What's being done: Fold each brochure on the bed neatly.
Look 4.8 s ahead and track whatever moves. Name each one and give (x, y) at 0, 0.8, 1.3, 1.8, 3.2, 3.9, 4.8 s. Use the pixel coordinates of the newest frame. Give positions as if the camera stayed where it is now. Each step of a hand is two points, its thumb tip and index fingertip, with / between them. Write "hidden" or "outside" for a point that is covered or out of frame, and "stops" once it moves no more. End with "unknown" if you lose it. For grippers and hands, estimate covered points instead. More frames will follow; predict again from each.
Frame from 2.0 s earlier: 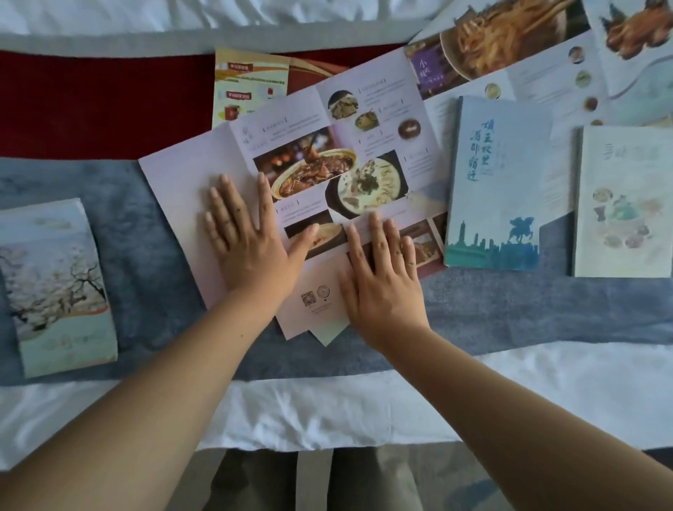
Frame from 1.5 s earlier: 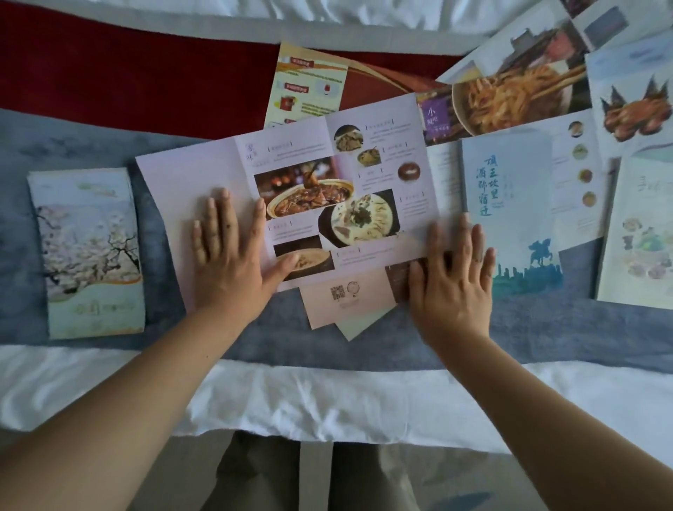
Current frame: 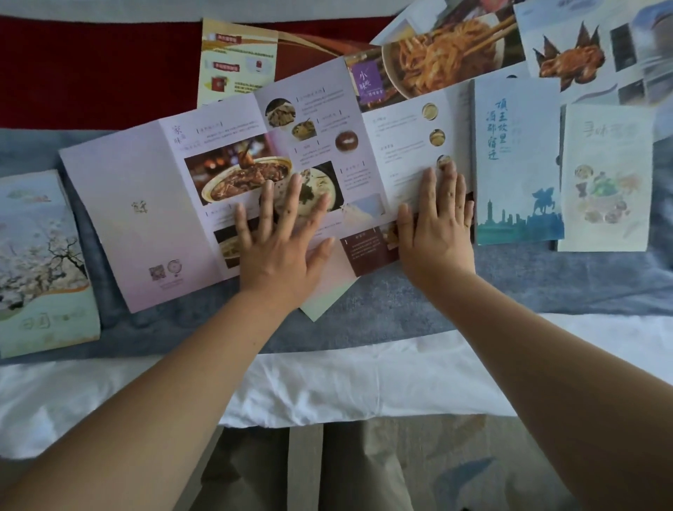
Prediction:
lilac food brochure with crab cover: (352, 158) (314, 179) (271, 205) (245, 205) (330, 201) (226, 205) (206, 216)
left hand: (328, 237)/(320, 190) (250, 260)/(255, 219) (164, 250)/(114, 197) (125, 244)/(55, 204) (297, 237)/(262, 188) (180, 248)/(137, 201) (159, 247)/(88, 196)
right hand: (406, 203)/(437, 168) (324, 265)/(346, 222) (247, 265)/(257, 212) (192, 251)/(197, 201) (358, 253)/(368, 211) (305, 232)/(315, 186) (214, 235)/(225, 188)

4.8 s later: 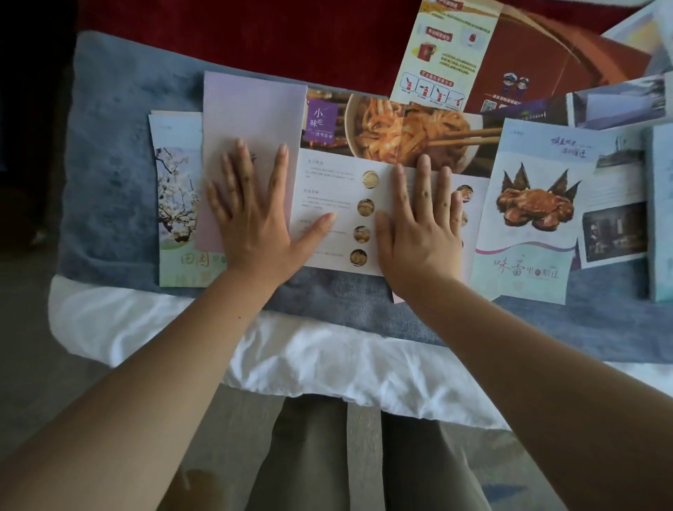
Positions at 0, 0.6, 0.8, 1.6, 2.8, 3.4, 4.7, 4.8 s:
lilac food brochure with crab cover: (384, 190) (439, 194) (471, 197) (575, 228) (571, 203) (516, 137) (238, 140) (200, 167)
left hand: (330, 212)/(275, 146) (362, 226)/(344, 150) (386, 222)/(384, 146) (509, 250)/(511, 192) (547, 188)/(517, 130) (479, 123)/(483, 39) (258, 169)/(235, 123) (231, 191)/(203, 146)
right hand: (385, 211)/(406, 164) (392, 220)/(406, 173) (428, 232)/(448, 183) (536, 265)/(557, 223) (549, 207)/(567, 171) (469, 177)/(483, 129) (278, 221)/(290, 162) (249, 233)/(259, 172)

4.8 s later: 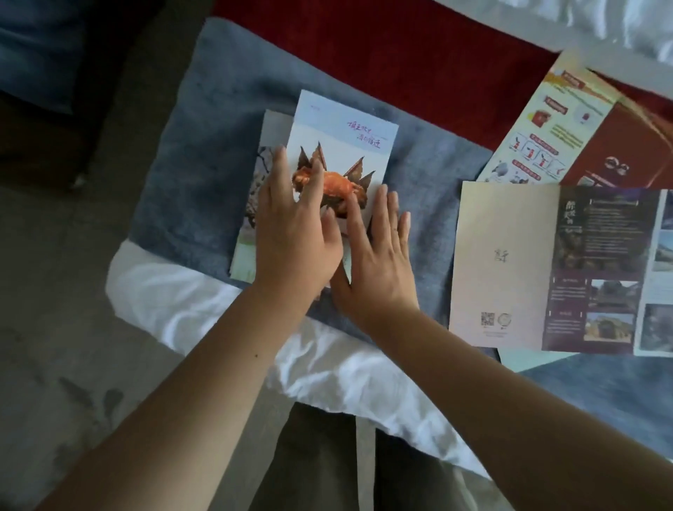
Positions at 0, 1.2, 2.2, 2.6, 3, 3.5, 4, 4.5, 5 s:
lilac food brochure with crab cover: (331, 190) (303, 199) (303, 196) (306, 196) (292, 204) (274, 202) stops
beige brochure with wine jar cover: (584, 269) (584, 269) (584, 269) (584, 269) (584, 269) (631, 247) (606, 244) (594, 244) (523, 240)
left hand: (327, 207)/(313, 159) (275, 191)/(268, 160) (284, 224)/(273, 181) (290, 216)/(278, 177) (292, 229)/(297, 177) (554, 281)/(554, 234) (607, 322)/(618, 266) (563, 308)/(565, 239) (440, 284)/(429, 207)
right hand: (332, 250)/(357, 194) (305, 266)/(311, 211) (270, 267)/(311, 201) (289, 245)/(311, 191) (326, 254)/(325, 193) (563, 308)/(572, 258) (669, 341)/outside (637, 315)/outside (498, 319)/(531, 284)

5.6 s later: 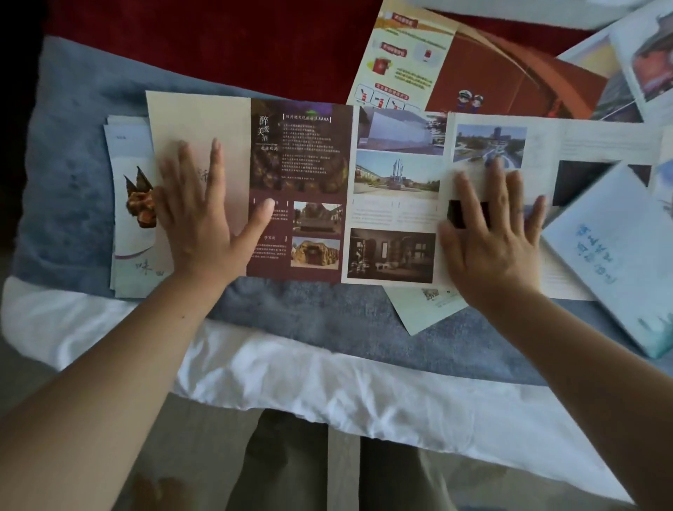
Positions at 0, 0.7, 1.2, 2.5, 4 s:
beige brochure with wine jar cover: (426, 200) (452, 201) (508, 205) (392, 216) (393, 231)
left hand: (267, 198)/(210, 142) (311, 192)/(283, 140) (453, 226)/(440, 155) (319, 226)/(278, 155) (420, 274)/(383, 201)
right hand: (450, 220)/(469, 173) (385, 217)/(403, 171) (465, 242)/(489, 196) (425, 241)/(455, 200) (462, 280)/(489, 241)

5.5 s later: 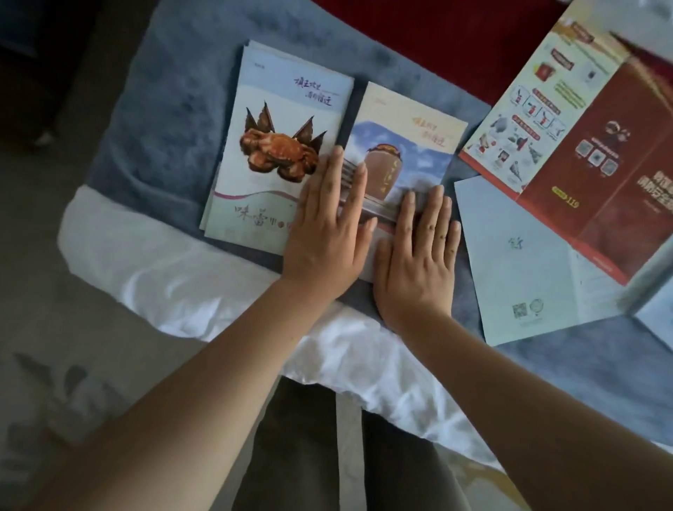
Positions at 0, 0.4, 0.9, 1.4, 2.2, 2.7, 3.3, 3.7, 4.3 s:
beige brochure with wine jar cover: (387, 179) (336, 147) (262, 144) (273, 143) (285, 146) (265, 148) stops
red fire safety brochure: (594, 153) (594, 153) (594, 153) (594, 153) (594, 153) (594, 153) (585, 156) (532, 198) (507, 235)
left hand: (369, 215)/(355, 167) (293, 182)/(302, 139) (246, 165)/(229, 129) (259, 171)/(244, 129) (274, 164)/(261, 121) (349, 182)/(355, 127) (593, 210)/(584, 138) (556, 245)/(545, 170) (526, 277)/(510, 188)
right hand: (390, 236)/(420, 193) (327, 213)/(356, 165) (250, 216)/(286, 160) (268, 210)/(289, 157) (278, 179)/(296, 137) (407, 211)/(427, 161) (604, 283)/(624, 246) (586, 312)/(589, 290) (553, 287)/(597, 258)

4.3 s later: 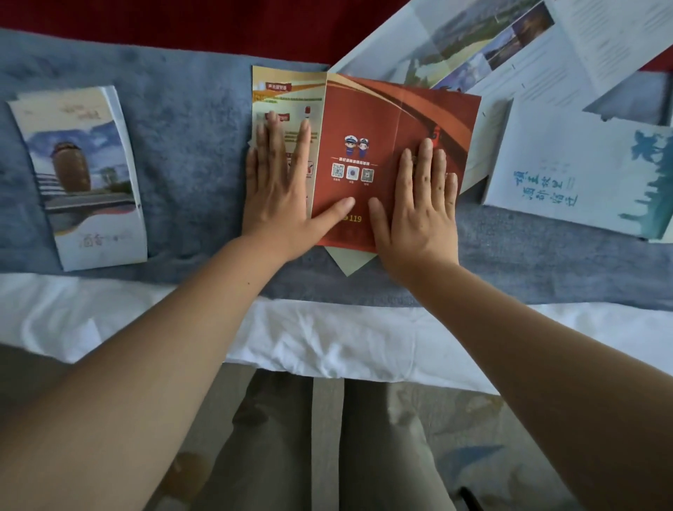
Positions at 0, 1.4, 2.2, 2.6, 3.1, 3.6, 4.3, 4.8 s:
red fire safety brochure: (355, 163) (297, 155) (280, 158) (262, 154) (205, 142) (176, 162) stops
left hand: (350, 197)/(296, 122) (213, 175)/(187, 111) (200, 171)/(174, 134) (178, 156)/(155, 121) (100, 162)/(70, 115) (64, 191)/(52, 145) (69, 191)/(53, 163) (77, 187)/(57, 153)
right hand: (378, 196)/(414, 151) (251, 196)/(272, 149) (219, 179)/(252, 133) (188, 183)/(214, 132) (127, 195)/(134, 139) (92, 211)/(100, 161) (100, 199)/(82, 156) (92, 192)/(92, 144)

